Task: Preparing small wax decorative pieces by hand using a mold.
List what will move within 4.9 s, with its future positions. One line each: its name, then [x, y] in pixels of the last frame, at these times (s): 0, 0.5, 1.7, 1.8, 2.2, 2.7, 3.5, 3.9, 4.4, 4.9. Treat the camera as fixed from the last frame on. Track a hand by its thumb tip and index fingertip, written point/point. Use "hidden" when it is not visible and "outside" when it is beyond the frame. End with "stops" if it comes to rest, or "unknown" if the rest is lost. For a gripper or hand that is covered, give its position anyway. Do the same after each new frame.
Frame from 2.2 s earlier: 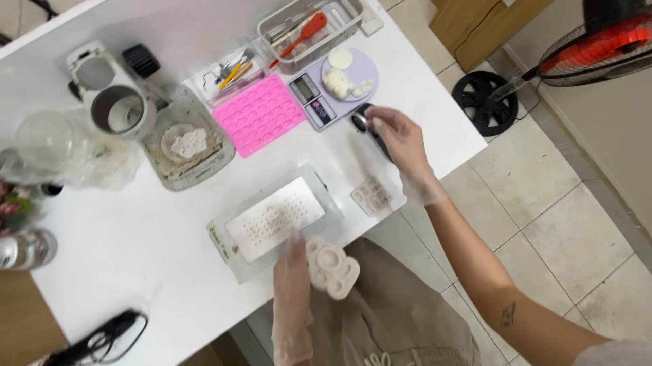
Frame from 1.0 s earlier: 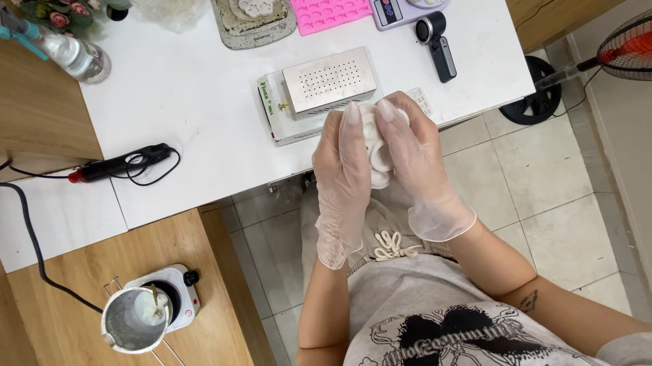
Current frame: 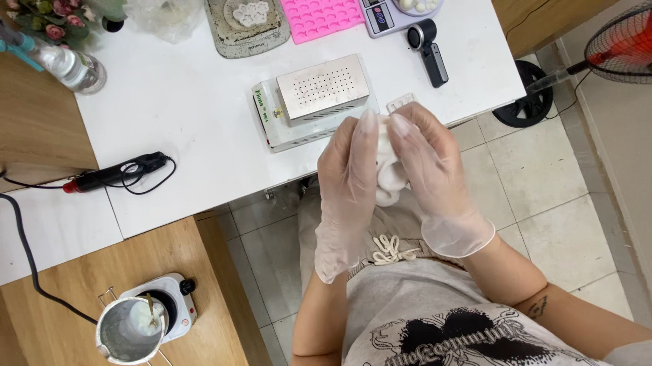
white silicone flower mold: [387, 161] [391, 116] [382, 116] [394, 117] [375, 113] [383, 130] [358, 134] [353, 139] [353, 135] [342, 124]
left hand: [372, 122]/[380, 153] [378, 97]/[379, 126] [370, 115]/[378, 117] [381, 112]/[385, 119] [390, 116]/[375, 110] [405, 136]/[407, 127] [382, 148]/[376, 129] [380, 151]/[378, 132] [377, 143]/[374, 125] [365, 116]/[367, 121]
right hand: [394, 123]/[379, 134] [387, 106]/[389, 97] [388, 103]/[383, 105] [387, 95]/[385, 111] [407, 78]/[405, 92] [418, 87]/[401, 112] [387, 145]/[403, 91] [387, 142]/[390, 94] [387, 133]/[376, 108] [358, 114]/[362, 90]

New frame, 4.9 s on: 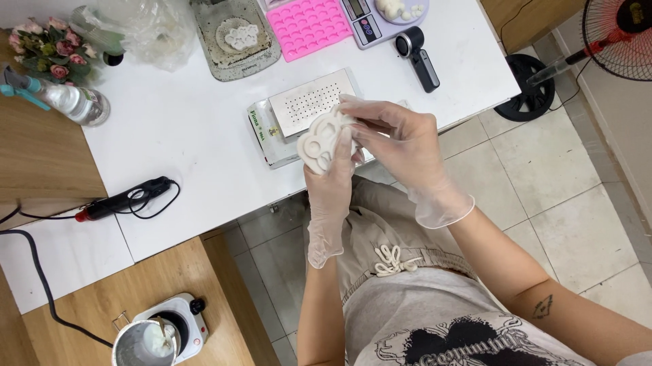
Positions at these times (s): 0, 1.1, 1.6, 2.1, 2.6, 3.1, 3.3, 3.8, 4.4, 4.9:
white silicone flower mold: [327, 140] [337, 135] [340, 132] [343, 137] [336, 142] [352, 136] [371, 135] [399, 100] [377, 98] [375, 84]
small white wax flower: hidden [360, 114] [363, 120] [367, 126] [363, 136] [376, 139] [399, 124] [451, 101] [479, 76] [476, 75]
left hand: [349, 131]/[351, 134] [328, 124]/[361, 140] [321, 126]/[356, 136] [327, 129]/[362, 147] [333, 127]/[363, 153] [346, 129]/[371, 158] [364, 130]/[383, 161] [400, 107]/[374, 94] [379, 106]/[357, 90] [412, 37]/[395, 22]
right hand: [341, 129]/[342, 106] [343, 131]/[356, 95] [354, 116]/[352, 94] [347, 136]/[355, 81] [360, 146]/[355, 123] [371, 143]/[374, 131] [394, 127]/[398, 116] [456, 100]/[450, 101] [488, 75]/[472, 74] [484, 75]/[471, 71]

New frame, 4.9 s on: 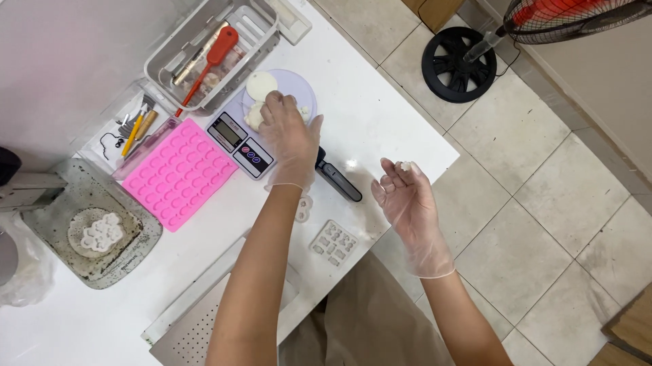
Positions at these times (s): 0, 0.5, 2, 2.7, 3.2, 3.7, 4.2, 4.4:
small white wax flower: [405, 166] [406, 165] outside outside outside outside outside outside
small white wax flower: hidden hidden [375, 362] outside outside outside outside outside
left hand: [320, 118]/[294, 106] [311, 118]/[297, 107] outside/[378, 341] outside outside outside outside outside
right hand: [415, 164]/[399, 161] [415, 163]/[400, 160] [366, 358]/[389, 365] outside outside outside outside outside

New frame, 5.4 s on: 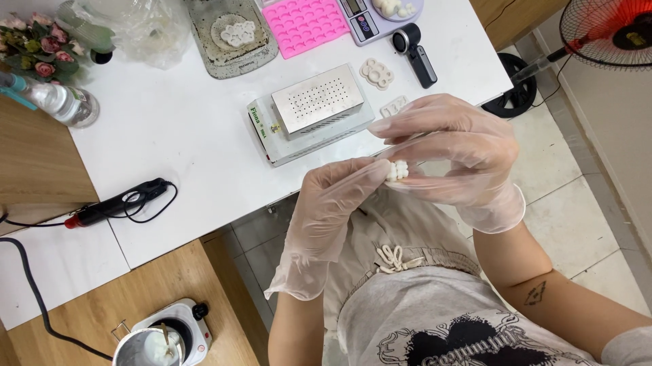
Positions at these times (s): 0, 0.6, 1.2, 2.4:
small white wax flower: [401, 170] [385, 144] [373, 146] hidden
small white wax flower: [392, 171] [378, 144] [364, 147] [336, 134]
left hand: [377, 170]/[388, 166] [370, 143]/[380, 145] [363, 141]/[362, 146] [327, 131]/[338, 127]
right hand: [385, 183]/[396, 163] [374, 155]/[381, 139] [365, 150]/[369, 138] [410, 36]/[410, 31]

